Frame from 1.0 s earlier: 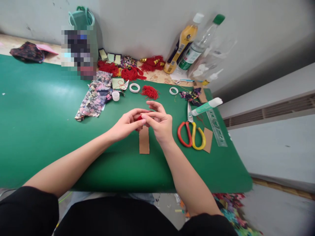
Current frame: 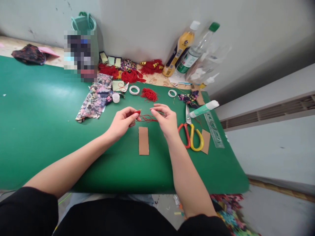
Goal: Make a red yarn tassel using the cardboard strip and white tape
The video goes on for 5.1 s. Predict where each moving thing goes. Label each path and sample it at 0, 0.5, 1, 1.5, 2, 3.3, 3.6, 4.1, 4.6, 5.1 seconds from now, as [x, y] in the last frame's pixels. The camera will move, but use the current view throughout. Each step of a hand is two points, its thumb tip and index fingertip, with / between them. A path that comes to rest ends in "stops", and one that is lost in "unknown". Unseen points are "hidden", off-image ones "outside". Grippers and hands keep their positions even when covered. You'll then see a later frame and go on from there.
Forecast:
small red yarn tassel: [138, 113] [138, 113] [138, 113] [139, 114] [142, 118] [136, 114] [136, 114] [136, 114] [137, 114] [142, 116]
left hand: [142, 113]/[138, 115] [142, 112]/[138, 115] [141, 113]/[137, 115] [141, 115]/[140, 117] [142, 119]/[143, 121] [140, 112]/[139, 112] [141, 110]/[140, 110] [141, 110]/[139, 111] [141, 111]/[141, 112] [146, 116]/[144, 118]
right hand: [151, 110]/[150, 110] [152, 115]/[153, 116] [157, 107]/[156, 109] [154, 113]/[152, 116] [150, 113]/[148, 115] [148, 113]/[148, 115] [146, 113]/[146, 116] [143, 115]/[144, 118] [141, 117]/[142, 120] [146, 116]/[144, 114]

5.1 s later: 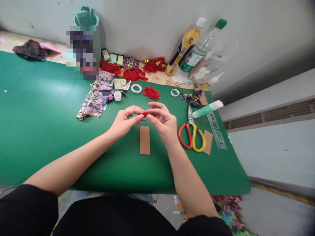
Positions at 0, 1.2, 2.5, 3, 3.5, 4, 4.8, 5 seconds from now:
left hand: [148, 115]/[146, 118] [149, 119]/[149, 110] [146, 113]/[142, 108] stops
right hand: [148, 116]/[146, 113] [147, 116]/[147, 117] [150, 117]/[152, 118] [160, 109]/[160, 110] [167, 106]/[168, 107] [147, 116]/[148, 117] [157, 115]/[157, 116] [157, 116]/[157, 118]

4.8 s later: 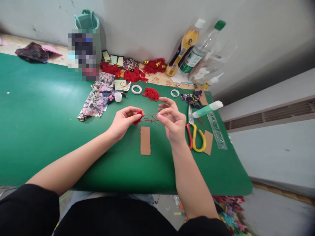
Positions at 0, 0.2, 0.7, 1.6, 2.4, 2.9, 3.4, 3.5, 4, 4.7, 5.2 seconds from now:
small red yarn tassel: [139, 117] [139, 117] [144, 118] [145, 119] [146, 119] [144, 118] stops
left hand: [145, 114]/[141, 112] [145, 114]/[140, 109] [147, 119]/[144, 111] [149, 121]/[146, 114] [149, 121]/[146, 114] [147, 118]/[144, 113] [145, 118]/[143, 113] [146, 118]/[143, 113] [148, 119]/[144, 115] [143, 116]/[142, 109] [149, 122]/[145, 108]
right hand: [157, 115]/[157, 116] [157, 117]/[157, 118] [150, 122]/[151, 122] [149, 117]/[150, 117] [149, 118]/[148, 115] [148, 116]/[148, 115] [144, 116]/[144, 115] [144, 116]/[144, 115] [146, 115]/[144, 115] [146, 115]/[146, 114] [145, 117]/[144, 115]

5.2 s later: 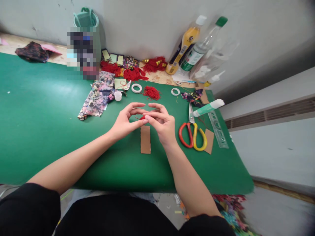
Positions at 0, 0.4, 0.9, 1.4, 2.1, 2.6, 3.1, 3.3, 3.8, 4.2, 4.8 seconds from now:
small red yarn tassel: [143, 118] [144, 118] [142, 119] [143, 118] [145, 116] [137, 109] [137, 108] [136, 108] [138, 108] [138, 109] [144, 115]
left hand: [149, 120]/[145, 106] [150, 122]/[145, 109] [150, 122]/[147, 110] [151, 120]/[152, 117] [149, 117]/[148, 123] [142, 108]/[141, 115] [138, 108]/[141, 113] [137, 108]/[140, 114] [138, 109]/[141, 115] [138, 110]/[142, 115] [144, 116]/[147, 119]
right hand: [145, 116]/[144, 114] [146, 116]/[144, 114] [144, 117]/[143, 116] [145, 116]/[145, 116] [150, 112]/[148, 110] [153, 114]/[153, 115] [153, 110]/[153, 111] [156, 106]/[156, 108] [160, 104]/[158, 105] [160, 105]/[158, 108] [149, 117]/[148, 118]

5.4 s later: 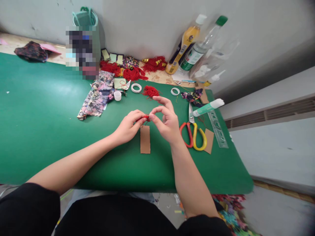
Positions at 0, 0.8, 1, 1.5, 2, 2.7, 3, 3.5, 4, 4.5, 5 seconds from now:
small red yarn tassel: [146, 117] [144, 117] [145, 117] [144, 121] [144, 121] [146, 119] [146, 119] [147, 118] [142, 114] stops
left hand: [146, 118]/[148, 123] [147, 117]/[148, 122] [147, 118]/[149, 122] [142, 118]/[147, 106] [147, 116]/[153, 106] [149, 116]/[145, 126] [149, 118]/[145, 128] [152, 119]/[149, 127] [146, 112]/[145, 121] [145, 111]/[144, 119] [145, 111]/[144, 118]
right hand: [149, 114]/[150, 117] [146, 117]/[146, 116] [146, 117]/[146, 115] [145, 118]/[145, 117] [145, 120]/[143, 118] [147, 117]/[146, 116] [148, 117]/[147, 115] [149, 116]/[148, 116] [153, 114]/[154, 115] [151, 119]/[151, 119] [152, 114]/[152, 116]

